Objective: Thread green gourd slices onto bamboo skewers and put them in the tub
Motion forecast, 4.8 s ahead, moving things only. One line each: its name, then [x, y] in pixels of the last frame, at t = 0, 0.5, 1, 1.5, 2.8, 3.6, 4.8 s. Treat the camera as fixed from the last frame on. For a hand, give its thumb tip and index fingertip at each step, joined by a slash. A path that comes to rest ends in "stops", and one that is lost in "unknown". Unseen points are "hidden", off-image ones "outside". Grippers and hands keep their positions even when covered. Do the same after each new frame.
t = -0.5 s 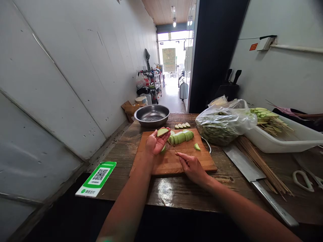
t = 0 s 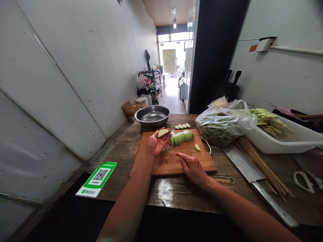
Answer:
green gourd slice: [163, 133] [164, 133] [166, 134] [169, 135] [174, 138] [181, 141] [179, 142]
thin bamboo skewer: [177, 155] [177, 154] [177, 154] [177, 154] [182, 158] [196, 174] [195, 182]
left hand: [159, 131]/[164, 128] [160, 132]/[165, 128] [162, 132]/[167, 128] [165, 133]/[169, 130] [173, 138]/[175, 135] [185, 144]/[186, 141] [181, 144]/[183, 141]
right hand: [180, 158]/[174, 153] [180, 158]/[174, 153] [180, 158]/[174, 153] [181, 158]/[174, 153] [183, 157]/[176, 149] [186, 152]/[181, 146] [184, 159]/[180, 146]

